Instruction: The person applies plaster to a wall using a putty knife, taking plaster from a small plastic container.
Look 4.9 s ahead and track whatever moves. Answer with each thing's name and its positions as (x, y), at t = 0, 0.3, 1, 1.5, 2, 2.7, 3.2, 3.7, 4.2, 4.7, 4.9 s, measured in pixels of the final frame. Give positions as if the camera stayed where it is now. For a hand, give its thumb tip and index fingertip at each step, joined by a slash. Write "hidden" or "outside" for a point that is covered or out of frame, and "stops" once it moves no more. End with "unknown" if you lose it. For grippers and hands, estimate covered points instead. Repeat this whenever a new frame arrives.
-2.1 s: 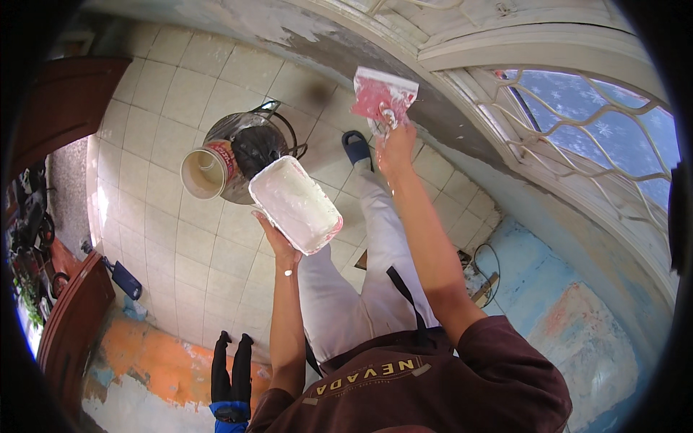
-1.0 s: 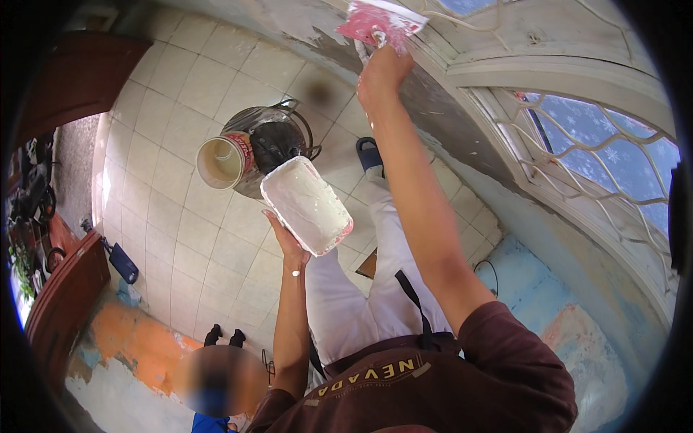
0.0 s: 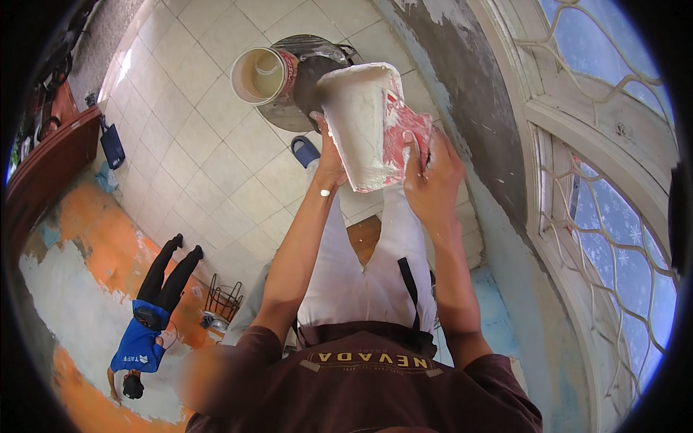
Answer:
red plastic putty knife: (406, 132) (405, 114) (383, 129) (427, 147) (471, 148) (471, 103) (491, 109) (447, 145) (399, 155) (410, 157) (412, 155)
rectangular plastic plaster container: (363, 124) (375, 133) (381, 125) (375, 123) (372, 127) (384, 132) (370, 133) (377, 135) (360, 118) (353, 137) (353, 134)
left hand: (316, 113)/(357, 102) (330, 120)/(367, 107) (335, 123)/(377, 106) (333, 114)/(369, 101) (332, 120)/(358, 112) (351, 119)/(372, 115) (340, 117)/(361, 117) (347, 120)/(369, 118) (325, 108)/(364, 104) (315, 119)/(351, 117) (318, 117)/(352, 113)
right hand: (415, 142)/(421, 131) (408, 130)/(413, 124) (398, 144)/(399, 129) (447, 155)/(444, 150) (486, 156)/(478, 149) (474, 116)/(466, 104) (493, 124)/(483, 97) (466, 152)/(470, 145) (417, 180)/(430, 156) (404, 186)/(409, 170) (409, 182)/(419, 167)

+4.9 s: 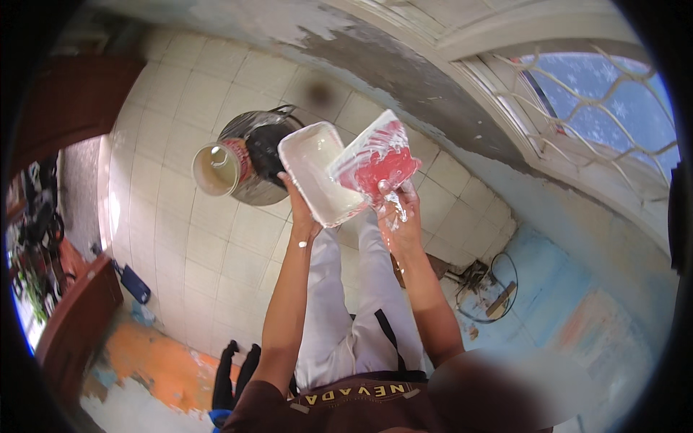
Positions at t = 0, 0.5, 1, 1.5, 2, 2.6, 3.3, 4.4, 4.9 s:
red plastic putty knife: (377, 160) (407, 92) (412, 76) (445, 90) (424, 112) (488, 104) (439, 100) (480, 144) (400, 54)
rectangular plastic plaster container: (322, 174) (320, 171) (333, 175) (336, 173) hidden hidden hidden (337, 181) (305, 192)
left hand: (283, 175)/(312, 157) (286, 173)/(305, 160) (301, 173)/(320, 163) (306, 170)/(320, 159) unknown
right hand: (388, 185)/(390, 167) (401, 107)/(400, 98) (405, 84)/(408, 80) (434, 102)/(439, 96) (424, 121)/(423, 118) (500, 118)/(492, 108) (435, 110)/(434, 107) (474, 149)/(475, 152) (378, 54)/(394, 56)

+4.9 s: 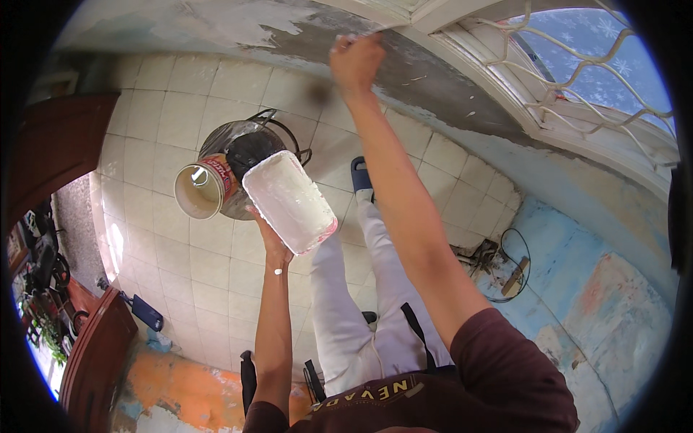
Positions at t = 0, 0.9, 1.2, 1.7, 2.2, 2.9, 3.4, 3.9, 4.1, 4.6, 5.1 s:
red plastic putty knife: (368, 35) (452, 107) (435, 79) (356, 25) (430, 111) (466, 85) (424, 54) (371, 26) (331, 9) (354, 95) (411, 68)
rectangular plastic plaster container: (289, 202) hidden hidden (266, 220) (268, 220) (284, 217) (276, 223) (267, 228) (264, 230) (262, 230) (274, 223)
right hand: (343, 39)/(362, 38) (445, 111)/(451, 109) (424, 84)/(443, 79) (319, 40)/(352, 32) (429, 117)/(425, 119) (466, 92)/(454, 98) (422, 57)/(412, 66) (371, 24)/(364, 25) (332, 8)/(326, 12) (355, 109)/(352, 102) (421, 76)/(413, 71)

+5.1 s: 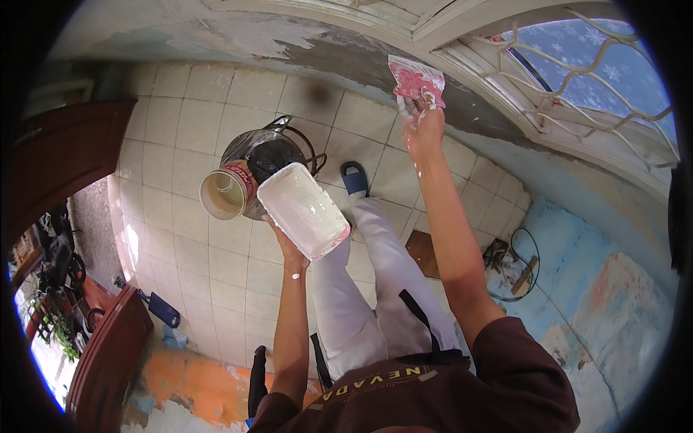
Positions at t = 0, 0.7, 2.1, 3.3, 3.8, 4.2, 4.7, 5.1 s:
red plastic putty knife: (417, 82) (405, 71) (337, 198) (413, 90) (401, 64) (402, 79) (396, 63) (396, 129)
rectangular plastic plaster container: (296, 223) (313, 214) (325, 168) (310, 178) (315, 178) (314, 181) (312, 185) (310, 187)
right hand: (426, 90)/(419, 85) (411, 81)/(405, 74) (344, 210)/(343, 205) (431, 103)/(420, 98) (416, 76)/(408, 69) (414, 95)/(411, 87) (405, 75)/(403, 65) (406, 138)/(403, 131)

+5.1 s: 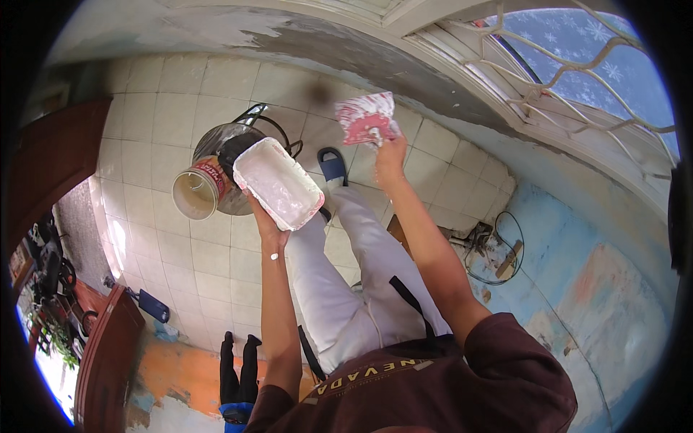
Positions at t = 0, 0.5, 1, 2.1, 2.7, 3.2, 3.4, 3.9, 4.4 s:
red plastic putty knife: (367, 119) (406, 77) (340, 92) (281, 68) (371, 54) (327, 44) (369, 66) (259, 22) (147, 300)
rectangular plastic plaster container: (278, 184) (284, 185) (272, 194) (232, 214) (261, 199) (267, 194) (267, 194) (235, 208) (176, 268)
left hand: (246, 191)/(266, 174) (250, 192)/(269, 175) (240, 203)/(260, 183) (201, 219)/(222, 200) (229, 202)/(250, 186) (236, 197)/(259, 181) (234, 200)/(256, 183) (204, 216)/(222, 196) (145, 282)/(161, 241)
right hand: (378, 128)/(375, 121) (404, 77)/(409, 73) (342, 108)/(341, 98) (288, 86)/(287, 78) (391, 62)/(385, 55) (337, 60)/(342, 59) (373, 80)/(375, 78) (259, 39)/(261, 36) (164, 317)/(151, 282)

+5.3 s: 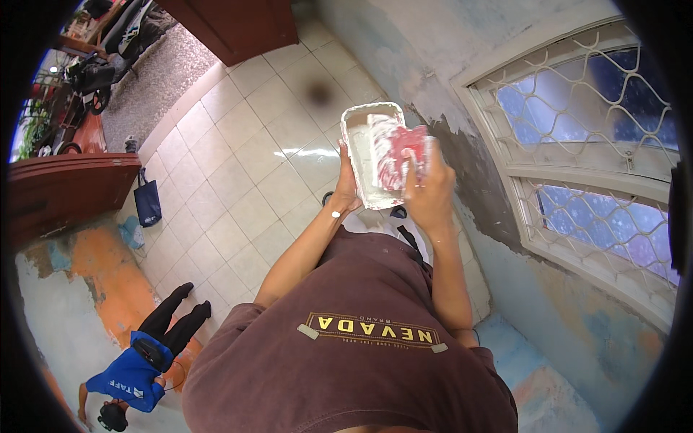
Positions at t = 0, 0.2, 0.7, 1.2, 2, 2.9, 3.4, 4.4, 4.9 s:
red plastic putty knife: (400, 154) (413, 153) (439, 183) (463, 172) (474, 181) (466, 142) (471, 173) (476, 149) (464, 130)
rectangular plastic plaster container: (372, 154) (380, 152) (384, 160) (407, 200) (417, 211) (397, 211) (407, 208) (407, 209) (401, 208)
left hand: (339, 141)/(384, 136) (346, 137)/(387, 135) (356, 148)/(383, 147) (392, 195)/(401, 189) (405, 208)/(411, 204) (386, 209)/(392, 207) (396, 204)/(403, 202) (393, 206)/(400, 203) (389, 207)/(395, 203)
right hand: (411, 159)/(416, 144) (428, 158)/(433, 148) (457, 193)/(451, 181) (470, 178)/(468, 175) (481, 187)/(476, 183) (472, 150)/(469, 145) (476, 173)/(475, 170) (481, 154)/(478, 150) (467, 130)/(464, 130)

